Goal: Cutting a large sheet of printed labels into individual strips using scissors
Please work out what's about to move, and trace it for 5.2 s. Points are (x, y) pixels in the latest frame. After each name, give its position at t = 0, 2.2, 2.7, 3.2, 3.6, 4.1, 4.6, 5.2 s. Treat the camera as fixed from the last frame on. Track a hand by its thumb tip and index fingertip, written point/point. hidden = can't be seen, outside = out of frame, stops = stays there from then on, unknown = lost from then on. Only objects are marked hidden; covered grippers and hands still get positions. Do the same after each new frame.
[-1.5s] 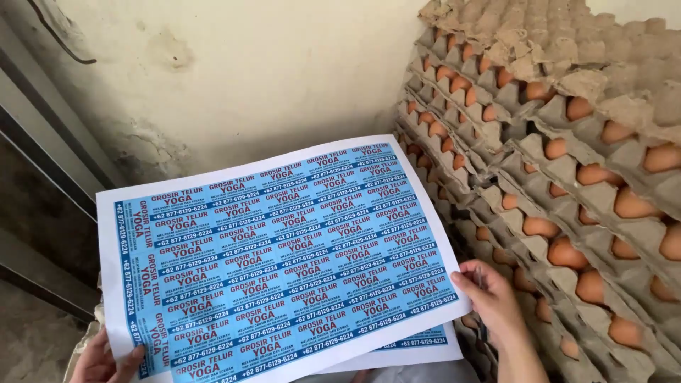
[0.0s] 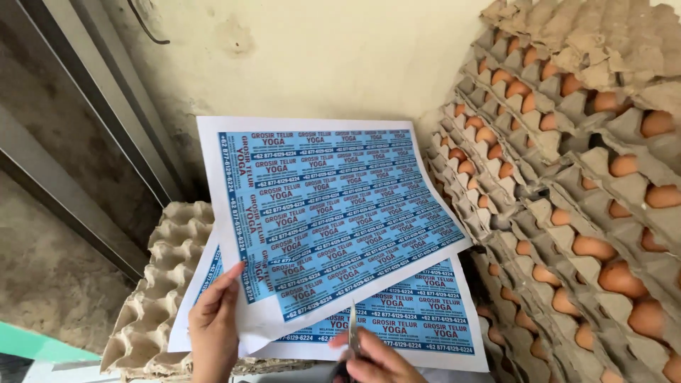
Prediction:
blue printed label sheet: (325, 218) (310, 230) (307, 230) (310, 233) (315, 234) stops
black-handled scissors: (352, 343) hidden (305, 367) stops
left hand: (234, 287)/(240, 267) (272, 317)/(263, 271) (277, 320)/(257, 266) (279, 318)/(257, 264) stops

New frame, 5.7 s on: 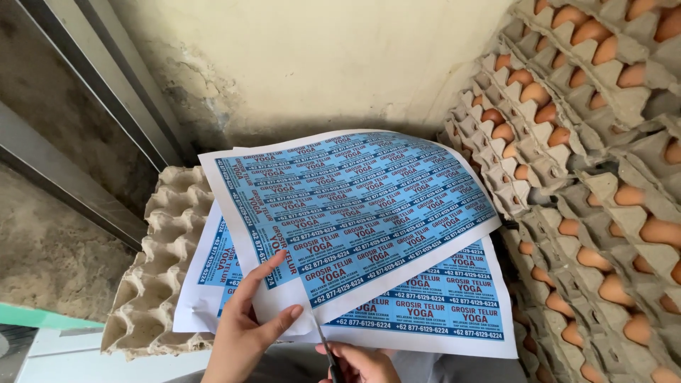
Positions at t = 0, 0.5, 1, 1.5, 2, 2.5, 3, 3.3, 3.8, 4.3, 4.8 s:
left hand: (298, 308)/(281, 257) (297, 316)/(293, 271) (297, 317)/(293, 271) (299, 317)/(295, 271) (302, 321)/(299, 271) (303, 321)/(298, 271) (306, 324)/(303, 274) (307, 322)/(302, 273) (302, 318)/(297, 272) (304, 319)/(298, 272) (307, 328)/(306, 274)
right hand: (325, 371)/(321, 349) (327, 371)/(317, 352) (325, 378)/(319, 354) (324, 379)/(319, 354) (324, 380)/(319, 350) outside/(319, 352) (324, 374)/(322, 349) (324, 375)/(324, 349) (325, 366)/(323, 349) (325, 366)/(322, 351) (330, 363)/(322, 350)

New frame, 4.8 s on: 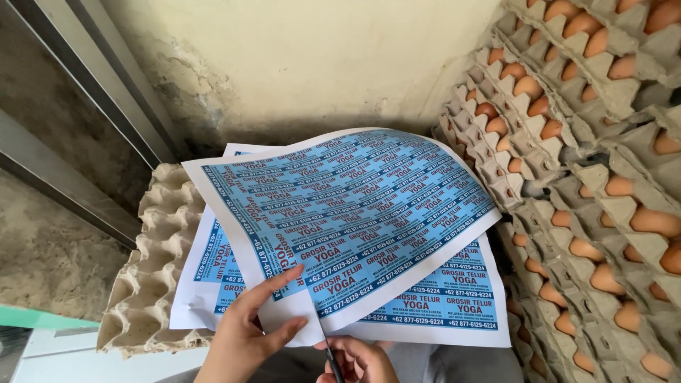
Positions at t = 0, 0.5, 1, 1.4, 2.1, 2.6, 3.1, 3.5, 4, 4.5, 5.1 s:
right hand: (326, 357)/(318, 344) (320, 365)/(319, 343) (319, 371)/(320, 346) (319, 374)/(319, 350) (319, 379)/(321, 354) (317, 370)/(324, 351) (317, 377)/(323, 355) stops

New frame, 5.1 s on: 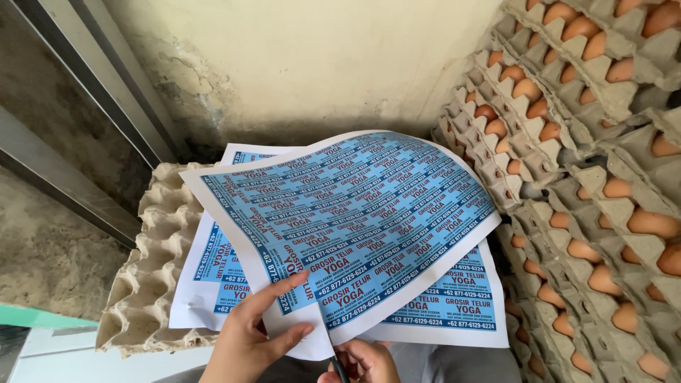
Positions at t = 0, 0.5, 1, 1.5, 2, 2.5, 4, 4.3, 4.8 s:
blue printed label sheet: (340, 221) (340, 222) (334, 216) (261, 220) (291, 223) (300, 217) (309, 214) (310, 217) (306, 221)
black-handled scissors: (334, 357) (334, 358) (379, 329) (438, 293) (428, 251) (443, 259) (405, 318) stops
left hand: (309, 329)/(305, 276) (308, 327)/(303, 275) (291, 310)/(278, 261) (317, 322)/(253, 281) (370, 331)/(343, 278) (378, 304)/(359, 272) (366, 274)/(336, 257) (373, 279)/(358, 271) (374, 279)/(341, 264)

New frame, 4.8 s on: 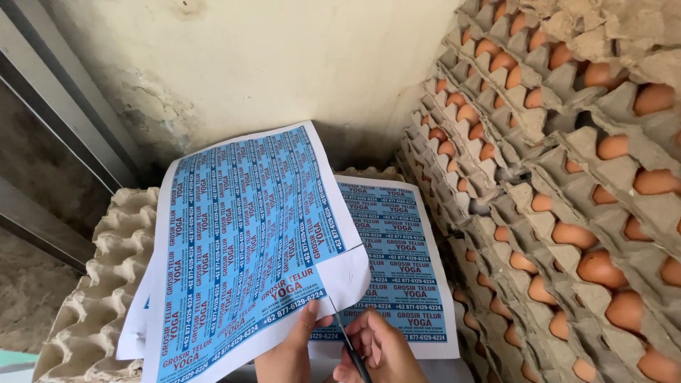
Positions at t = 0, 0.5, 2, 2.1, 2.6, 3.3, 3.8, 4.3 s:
left hand: (314, 301)/(288, 286) (317, 305)/(298, 292) (309, 302)/(285, 294) (310, 303)/(282, 292) (313, 306)/(281, 291) (317, 312)/(288, 300) (315, 312)/(278, 298) (318, 317)/(274, 301)
right hand: (330, 368)/(348, 337) (332, 367)/(348, 340) (324, 372)/(343, 346) (324, 372)/(343, 347) (322, 373)/(342, 346) (320, 368)/(336, 344) stops

